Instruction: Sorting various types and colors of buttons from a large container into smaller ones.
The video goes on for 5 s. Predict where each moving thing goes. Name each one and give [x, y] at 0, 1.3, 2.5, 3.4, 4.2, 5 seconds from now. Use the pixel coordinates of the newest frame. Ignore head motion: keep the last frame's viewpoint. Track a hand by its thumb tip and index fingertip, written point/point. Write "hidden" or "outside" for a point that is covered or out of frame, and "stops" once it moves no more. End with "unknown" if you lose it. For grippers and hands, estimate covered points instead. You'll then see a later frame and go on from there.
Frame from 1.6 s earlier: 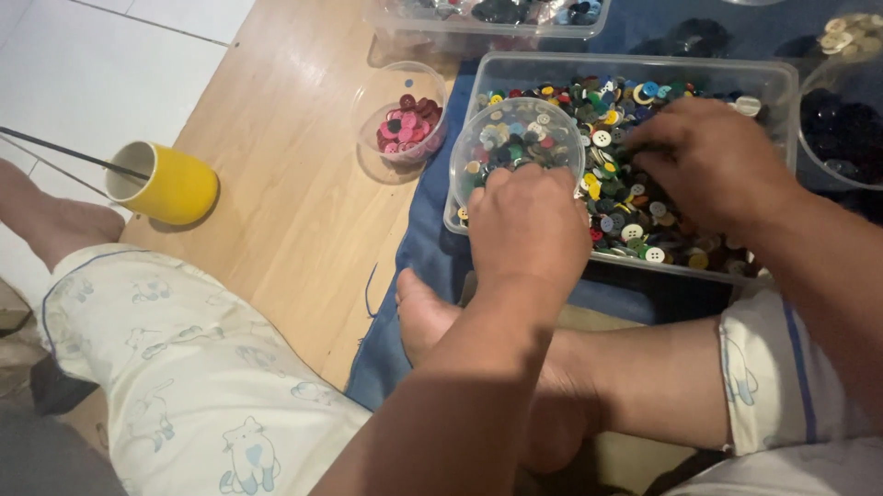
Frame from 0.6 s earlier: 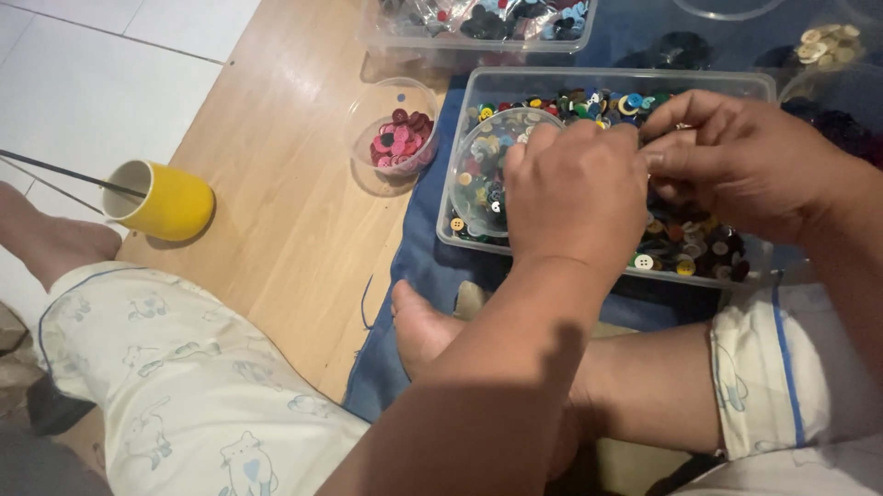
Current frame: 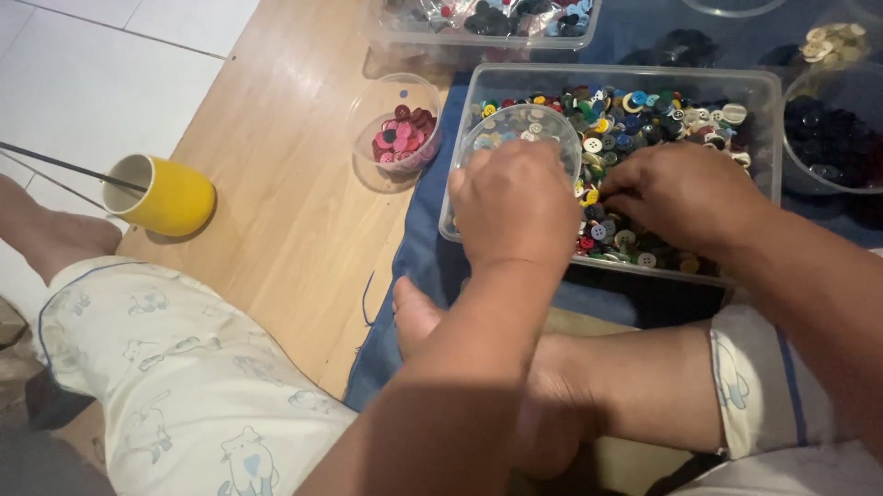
left hand: [552, 168]/[556, 172] [593, 174]/[597, 172] [639, 181]/[637, 188] [665, 157]/[671, 192] [657, 217]/[656, 229] [680, 178]/[675, 191]
right hand: [622, 202]/[610, 192] [809, 115]/[833, 118] [730, 155]/[719, 159] [740, 172]/[728, 158] [845, 109]/[846, 109] [726, 132]/[707, 141]

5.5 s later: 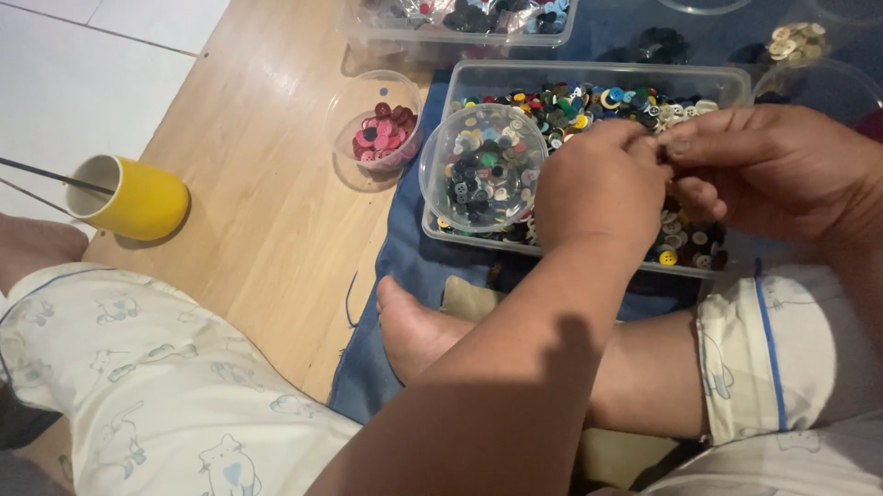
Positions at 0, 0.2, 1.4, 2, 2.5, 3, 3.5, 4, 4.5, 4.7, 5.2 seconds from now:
left hand: [647, 149]/[623, 127] [649, 153]/[643, 134] [642, 154]/[638, 181] [569, 150]/[567, 168] [636, 218]/[633, 220] [662, 288]/[635, 279] [624, 190]/[619, 189] [511, 149]/[506, 145] [643, 189]/[636, 162] [631, 180]/[632, 173] [636, 173]/[627, 163]
right hand: [677, 145]/[656, 167] [676, 144]/[654, 146] [676, 135]/[648, 134] [645, 150]/[633, 134] [807, 118]/[792, 114] [678, 213]/[679, 197] [655, 192]/[630, 189] [652, 134]/[641, 105] [643, 162]/[638, 160] [650, 185]/[641, 189] [658, 184]/[651, 166]

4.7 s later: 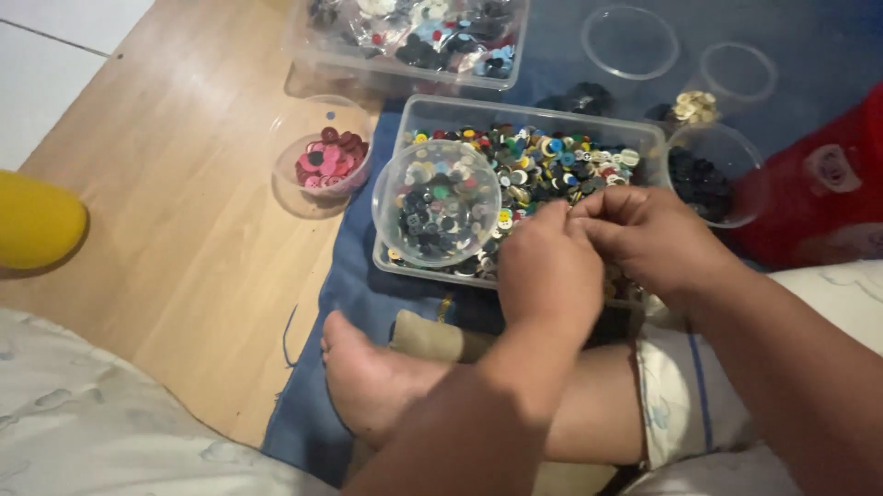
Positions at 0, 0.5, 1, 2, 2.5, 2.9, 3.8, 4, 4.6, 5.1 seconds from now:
left hand: [564, 227]/[564, 220] [567, 221]/[558, 211] [511, 171]/[520, 155] [482, 200]/[487, 197] [561, 284]/[559, 282] [574, 222]/[566, 208] [583, 221]/[574, 228] [573, 221]/[571, 228] [594, 206]/[600, 216] [566, 202]/[566, 213]
right hand: [578, 232]/[571, 235] [586, 232]/[580, 216] [591, 242]/[579, 228] [570, 211]/[561, 198] [571, 206]/[559, 191] [615, 202]/[602, 206] [591, 229]/[576, 234] [596, 226]/[581, 225] [619, 199]/[608, 200] [672, 206]/[657, 199]

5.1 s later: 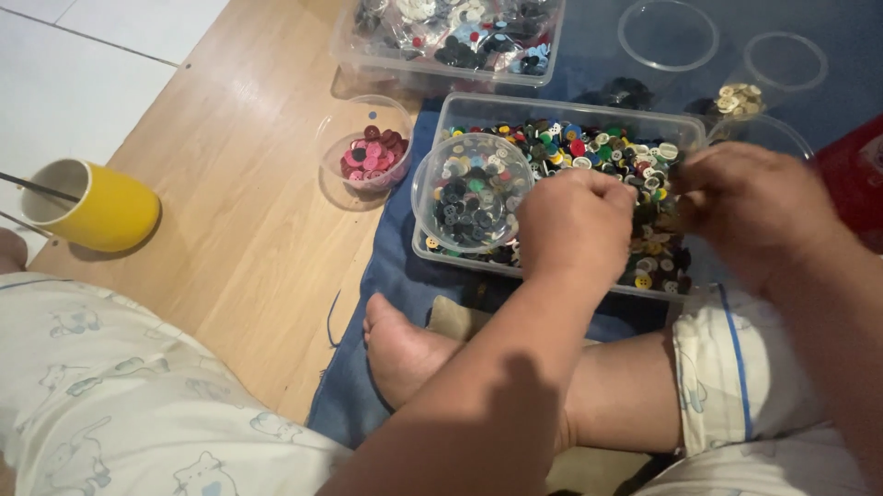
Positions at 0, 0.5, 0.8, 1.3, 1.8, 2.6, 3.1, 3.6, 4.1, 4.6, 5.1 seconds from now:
left hand: [606, 182]/[606, 194] [496, 173]/[495, 164] [583, 196]/[586, 206] [615, 199]/[613, 186] [627, 178]/[628, 196] [550, 177]/[546, 179] [617, 193]/[609, 206] [619, 192]/[617, 194] [608, 183]/[609, 187] [523, 187]/[523, 179] [574, 200]/[571, 192]
right hand: [718, 191]/[702, 184] [768, 140]/[764, 131] [633, 204]/[630, 184] [654, 178]/[635, 172] [654, 185]/[635, 174] [623, 224]/[620, 213] [647, 180]/[633, 180] [643, 183]/[636, 185] [642, 181]/[637, 188] [587, 199]/[584, 188] [615, 198]/[607, 199]

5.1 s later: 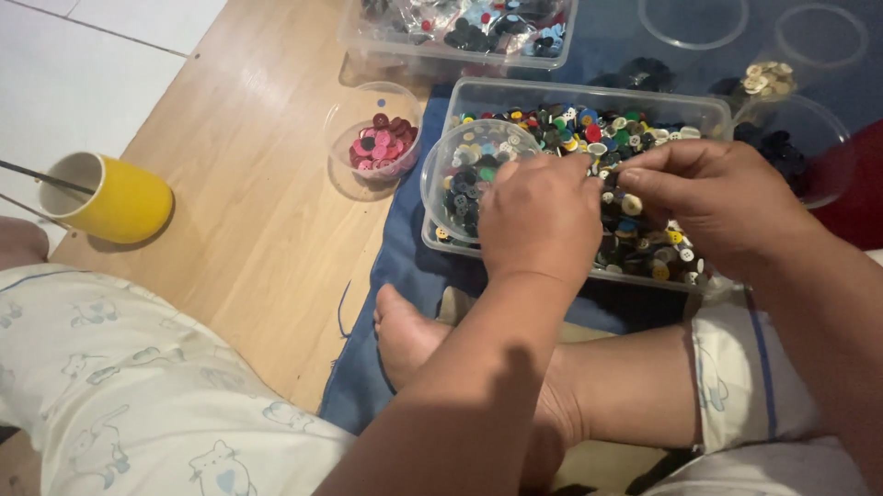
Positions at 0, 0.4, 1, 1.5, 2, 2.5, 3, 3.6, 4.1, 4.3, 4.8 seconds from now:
left hand: [588, 184]/[585, 176] [530, 178]/[524, 177] [583, 213]/[572, 230] [575, 250]/[575, 253] [561, 271]/[571, 268] [567, 251]/[573, 247] [563, 259]/[574, 253] [603, 216]/[597, 214] [617, 178]/[605, 189] [618, 168]/[606, 187] [614, 178]/[616, 173]
right hand: [633, 182]/[624, 182] [582, 231]/[574, 209] [667, 177]/[646, 173] [653, 179]/[637, 174] [633, 198]/[623, 187] [597, 203]/[590, 190] [603, 221]/[601, 198] [639, 182]/[628, 188] [633, 192]/[618, 174] [632, 172]/[616, 148] [619, 186]/[605, 165]

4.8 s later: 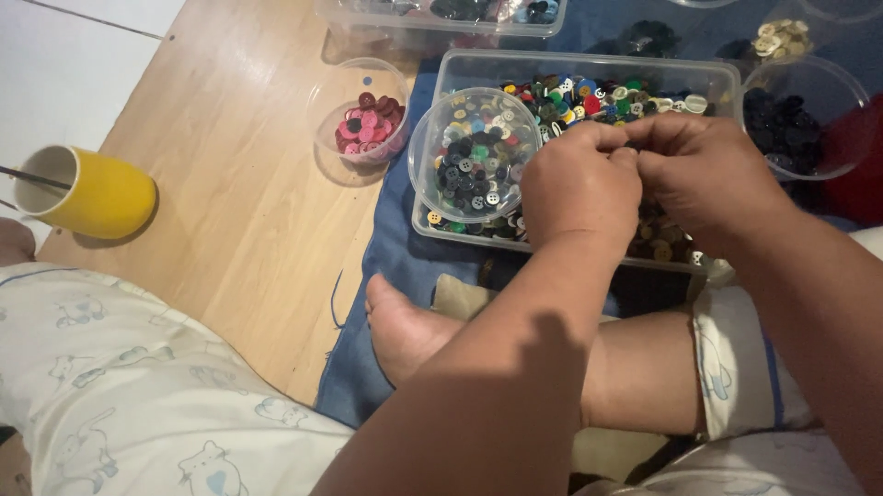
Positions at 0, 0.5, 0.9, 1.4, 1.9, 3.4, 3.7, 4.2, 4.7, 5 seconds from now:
left hand: [617, 157]/[620, 153] [604, 146]/[620, 151] [596, 157]/[607, 136] [587, 216]/[595, 199] [585, 235]/[594, 206] [582, 234]/[595, 207] [582, 234]/[592, 210] [584, 238]/[597, 223] [586, 237]/[598, 211] [582, 236]/[593, 221]
right hand: [623, 166]/[608, 143] [641, 150]/[630, 143] [639, 154]/[622, 138] [789, 120]/[770, 101] [621, 138]/[613, 118] [664, 159]/[656, 149] [730, 134]/[726, 138] [618, 131]/[605, 112] [672, 124]/[679, 121] [625, 72]/[622, 86]

